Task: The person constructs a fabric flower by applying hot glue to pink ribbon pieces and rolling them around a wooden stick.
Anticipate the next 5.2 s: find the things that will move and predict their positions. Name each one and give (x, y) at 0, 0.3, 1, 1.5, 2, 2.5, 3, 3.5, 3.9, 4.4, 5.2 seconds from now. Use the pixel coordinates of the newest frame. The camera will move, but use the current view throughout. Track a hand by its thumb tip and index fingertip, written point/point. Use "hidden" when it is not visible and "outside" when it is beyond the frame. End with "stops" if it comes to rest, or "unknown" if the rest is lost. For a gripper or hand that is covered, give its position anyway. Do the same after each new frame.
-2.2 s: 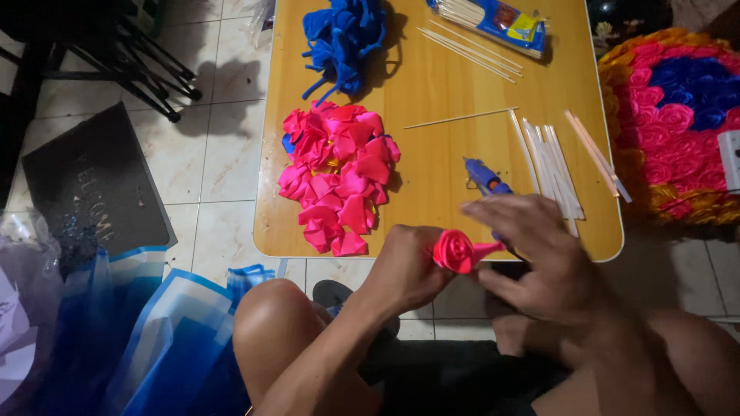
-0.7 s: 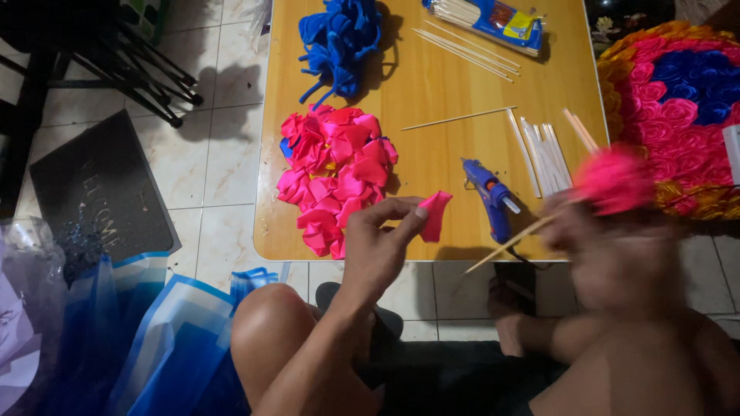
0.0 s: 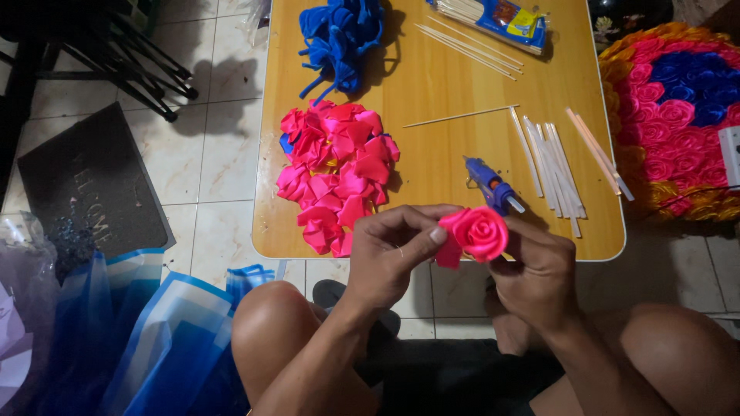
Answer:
pink ribbon rose on a wooden stick: (480, 233) (480, 240) (487, 225) (484, 229) (476, 230) (475, 242) (449, 269) (446, 277) (342, 226) (358, 226) (394, 216)
left hand: (451, 229)/(446, 233) (455, 237)/(450, 240) (455, 254)/(458, 239) (475, 259)/(464, 233) (474, 258)/(441, 219) (477, 269)/(433, 215) (504, 291)/(493, 266) (499, 301)/(482, 281) (408, 230)/(390, 229) (402, 232)/(381, 229) (426, 219)/(419, 211)
right hand: (467, 236)/(470, 236) (466, 242)/(466, 240) (484, 234)/(479, 230) (479, 239)/(479, 236) (471, 247)/(479, 236) (466, 265)/(475, 248) (456, 278)/(462, 274) (453, 271)/(456, 275) (419, 254)/(415, 243) (397, 259)/(400, 264) (448, 224)/(451, 215)

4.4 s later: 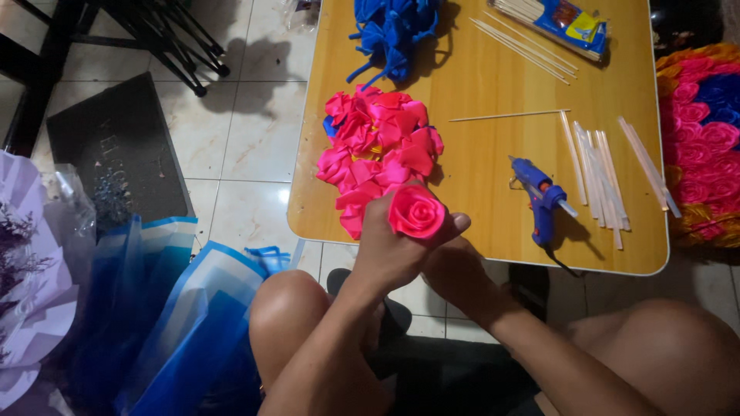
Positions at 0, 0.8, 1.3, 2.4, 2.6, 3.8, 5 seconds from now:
pink ribbon rose on a wooden stick: (416, 213) (446, 208) (454, 193) (442, 190) (441, 190) (448, 197) (504, 241)
blue hot glue gun: (541, 188) (541, 188) (539, 192) (567, 215) (564, 217) (534, 186) (567, 184)
pink ribbon petal: hidden (485, 215) (498, 201) (485, 192) (485, 192) (501, 209) hidden
left hand: (463, 223)/(438, 219) (480, 214)/(473, 205) (487, 204)/(482, 201) (480, 201)/(461, 197) (479, 200)/(462, 195) (502, 215)/(483, 206) (492, 258)/(484, 260)
right hand: (426, 254)/(429, 259) (497, 222)/(500, 213) (525, 229)/(559, 218) (556, 221)/(561, 237) (554, 224)/(563, 240) (515, 210)/(532, 191) (484, 268)/(510, 204)

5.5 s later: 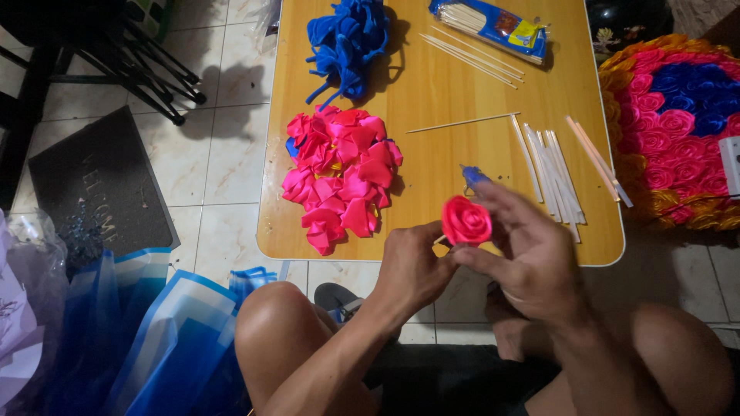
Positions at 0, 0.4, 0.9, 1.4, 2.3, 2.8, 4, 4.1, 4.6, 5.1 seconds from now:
pink ribbon rose on a wooden stick: (466, 221) (469, 221) (683, 158) (472, 224) (472, 222) (474, 219) (455, 225) (445, 231) (422, 230) (422, 226)
left hand: (459, 247)/(455, 248) (452, 247)/(455, 253) (445, 228)/(442, 235) (449, 222)/(442, 226) (441, 226)/(441, 218) (465, 246)/(448, 216) (482, 264)/(461, 209) (487, 270)/(473, 227) (465, 242)/(454, 231) (460, 239)/(444, 227)
right hand: (451, 261)/(477, 192) (449, 248)/(456, 233) (605, 191)/(601, 194) (474, 242)/(471, 243) (467, 242)/(464, 246) (479, 245)/(467, 241) (457, 249)/(446, 254) (463, 248)/(445, 273) (433, 258)/(436, 265) (448, 264)/(450, 268)

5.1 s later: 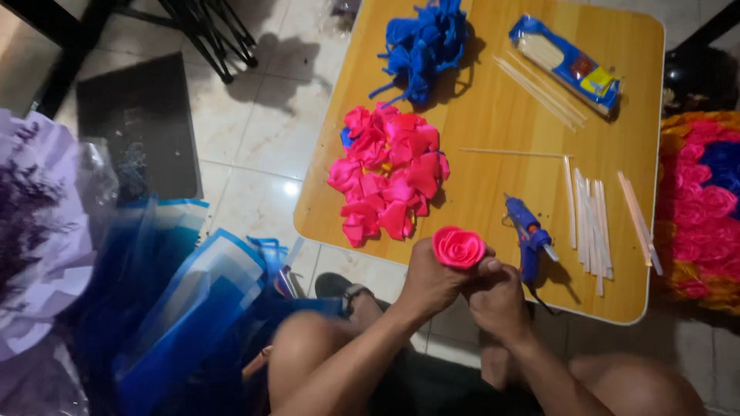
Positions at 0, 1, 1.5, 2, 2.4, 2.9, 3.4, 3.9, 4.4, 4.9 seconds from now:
pink ribbon rose on a wooden stick: (458, 247) (451, 234) (436, 235) (432, 232) (395, 210) (393, 206) (404, 205) (401, 208) (407, 212) (413, 220)
pink ribbon petal: hidden hidden hidden hidden hidden hidden hidden (446, 201) (445, 211) (451, 216)
left hand: (499, 271)/(484, 255) (489, 261)/(474, 246) (483, 261)/(471, 243) (463, 242)/(451, 231) (441, 218)/(423, 216) (418, 223)/(405, 219) (424, 225)/(424, 217) (439, 221)/(421, 211) (439, 222)/(428, 215) (445, 230)/(431, 222)
right hand: (471, 289)/(472, 293) (454, 260)/(458, 269) (442, 255)/(444, 275) (451, 264)/(450, 268) (445, 242)/(439, 233) (407, 238)/(413, 220) (427, 218)/(421, 217) (450, 205)/(457, 188) (567, 249)/(560, 236) (513, 250)/(518, 246)

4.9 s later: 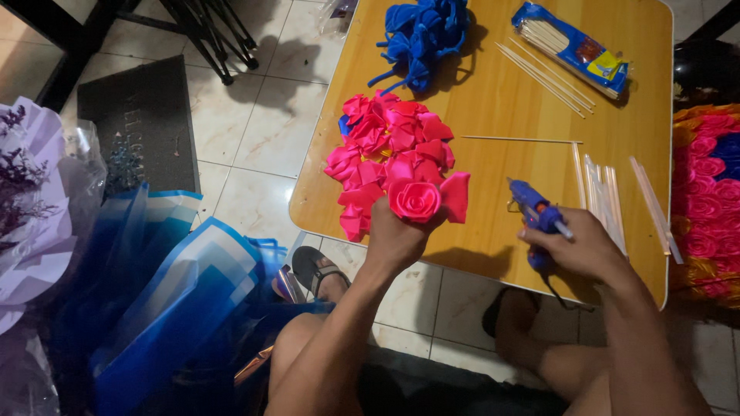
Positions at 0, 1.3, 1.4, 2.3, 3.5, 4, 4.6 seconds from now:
pink ribbon rose on a wooden stick: (415, 201) (411, 202) (410, 200) (400, 194) (424, 206) (446, 218) (467, 234)
blue hot glue gun: (538, 211) (536, 212) (538, 211) (520, 229) (548, 212) (554, 203) (554, 203)
pink ribbon petal: (456, 196) (452, 201) (451, 200) (442, 191) (466, 206) (482, 221) (495, 247)
left hand: (449, 212)/(434, 203) (443, 212)/(434, 193) (443, 213)/(434, 193) (438, 202)/(422, 189) (457, 217)/(444, 196) (471, 232)/(461, 212) (476, 256)/(465, 250)
right hand: (522, 235)/(526, 232) (518, 218)/(520, 235) (518, 218)/(521, 235) (502, 240)/(509, 257) (532, 249)/(538, 207) (578, 237)/(587, 190) (451, 256)/(443, 205)

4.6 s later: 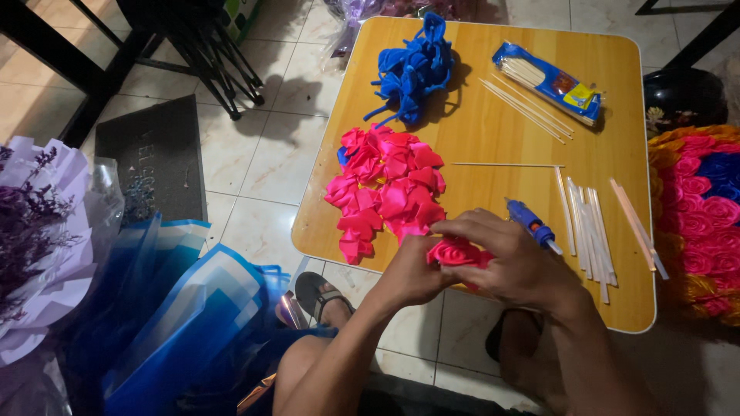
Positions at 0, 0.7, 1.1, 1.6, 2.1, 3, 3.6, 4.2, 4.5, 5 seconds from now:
pink ribbon rose on a wooden stick: (454, 253) (468, 256) (465, 241) (468, 236) (677, 150) (464, 216) (449, 217) (450, 222) (428, 214) (431, 223)
pink ribbon petal: (482, 266) (484, 300) (479, 275) (459, 247) (441, 222) (439, 232) hidden hidden hidden hidden
left hand: (465, 275)/(454, 269) (470, 291)/(453, 293) (471, 277)/(449, 279) (468, 259)/(460, 261) (432, 225)/(430, 223) (438, 240)/(431, 230) (443, 242)/(424, 222) (447, 249)/(417, 213) (426, 234)/(396, 208) (428, 242)/(401, 210)
right hand: (439, 274)/(429, 226) (461, 285)/(445, 213) (454, 290)/(454, 213) (443, 266)/(446, 251) (587, 195)/(603, 193) (456, 227)/(457, 226) (448, 233)/(443, 234) (445, 239)/(441, 239) (449, 264)/(443, 257) (459, 294)/(436, 263)

